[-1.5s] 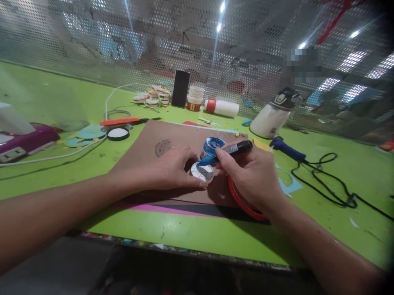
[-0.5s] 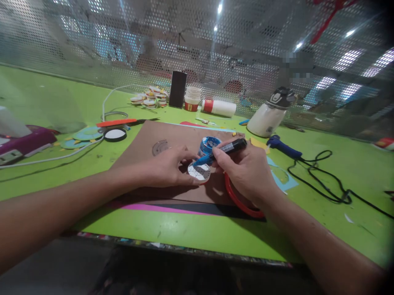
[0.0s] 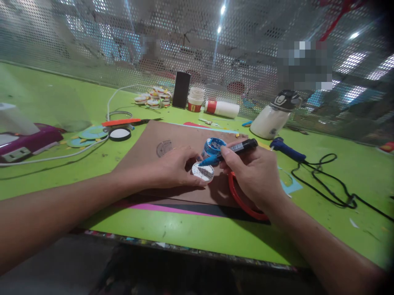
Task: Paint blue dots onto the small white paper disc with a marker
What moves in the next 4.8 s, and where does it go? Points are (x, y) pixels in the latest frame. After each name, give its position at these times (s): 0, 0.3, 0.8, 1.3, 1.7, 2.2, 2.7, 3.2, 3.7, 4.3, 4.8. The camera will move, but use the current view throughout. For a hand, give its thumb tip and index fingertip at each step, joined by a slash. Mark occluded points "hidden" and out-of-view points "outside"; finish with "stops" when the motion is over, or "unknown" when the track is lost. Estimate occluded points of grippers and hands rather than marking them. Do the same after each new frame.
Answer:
black marker with blue-painted tip: (228, 152) (227, 152) (226, 152) (225, 152) (239, 146) (232, 149) (227, 151) (226, 151) (225, 153) (239, 146) (229, 152)
right hand: (221, 149)/(223, 159) (219, 150)/(221, 160) (218, 150)/(220, 162) (216, 146)/(223, 163) (230, 138)/(232, 157) (225, 143)/(226, 152) (219, 148)/(220, 160) (218, 149)/(218, 161) (218, 151)/(218, 164) (231, 139)/(230, 155) (220, 147)/(221, 161)

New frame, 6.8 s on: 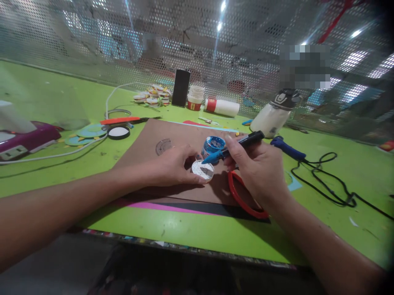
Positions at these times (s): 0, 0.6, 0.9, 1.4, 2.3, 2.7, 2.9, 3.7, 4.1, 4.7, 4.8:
black marker with blue-painted tip: (233, 147) (227, 150) (226, 150) (225, 150) (229, 150) (226, 150) (226, 151) (226, 151) (224, 151) (231, 148) (239, 144)
right hand: (225, 139)/(227, 160) (217, 146)/(218, 159) (216, 147)/(217, 161) (215, 147)/(219, 165) (219, 144)/(221, 161) (216, 146)/(217, 159) (216, 147)/(217, 162) (217, 147)/(216, 160) (214, 150)/(215, 164) (223, 142)/(222, 153) (227, 139)/(226, 151)

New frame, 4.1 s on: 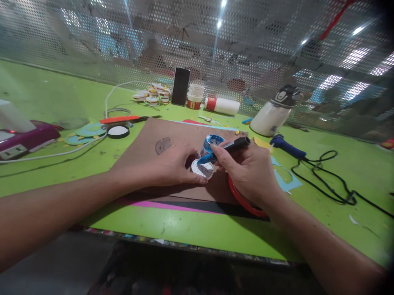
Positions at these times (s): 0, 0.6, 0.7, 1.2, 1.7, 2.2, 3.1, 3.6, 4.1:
black marker with blue-painted tip: (224, 150) (232, 146) (239, 142) (227, 149) (275, 119) (269, 121) (259, 124) (242, 138) (232, 147)
right hand: (214, 148)/(215, 162) (223, 141)/(223, 151) (227, 137)/(227, 149) (218, 144)/(219, 157) (271, 111)/(271, 117) unknown

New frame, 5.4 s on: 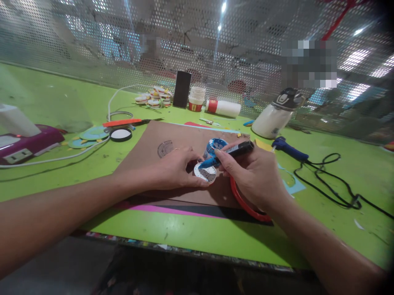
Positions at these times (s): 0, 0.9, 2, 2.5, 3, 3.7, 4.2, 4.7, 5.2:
black marker with blue-painted tip: (227, 155) (230, 153) (228, 154) (228, 153) (239, 150) (233, 152) (230, 153) stops
right hand: (217, 153)/(219, 166) (221, 148)/(223, 160) (218, 151)/(221, 163) (219, 147)/(222, 158) (229, 140)/(231, 152) (224, 144)/(226, 158) (220, 147)/(222, 158) (218, 150)/(219, 161) (219, 149)/(219, 159)

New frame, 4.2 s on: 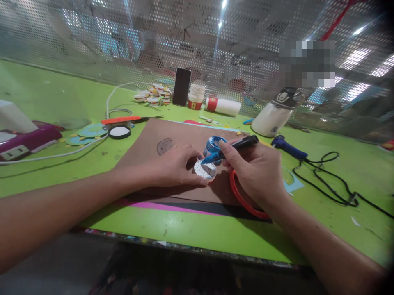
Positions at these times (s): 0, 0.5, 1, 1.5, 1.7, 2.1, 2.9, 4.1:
black marker with blue-painted tip: (230, 150) (228, 150) (228, 150) (240, 144) (235, 147) (231, 149) (229, 149) (235, 147)
right hand: (220, 145)/(221, 155) (218, 147)/(218, 159) (218, 146)/(218, 157) (228, 137)/(228, 151) (227, 138)/(228, 155) (221, 144)/(222, 157) (220, 144)/(223, 159) (225, 139)/(227, 156)

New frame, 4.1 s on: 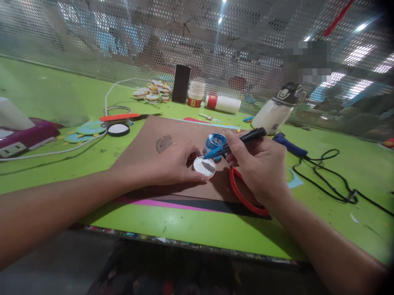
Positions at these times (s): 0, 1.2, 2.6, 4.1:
black marker with blue-painted tip: (235, 143) (227, 147) (235, 143) (227, 144)
right hand: (224, 135)/(226, 152) (215, 144)/(217, 157) (225, 134)/(227, 150) (219, 142)/(221, 153)

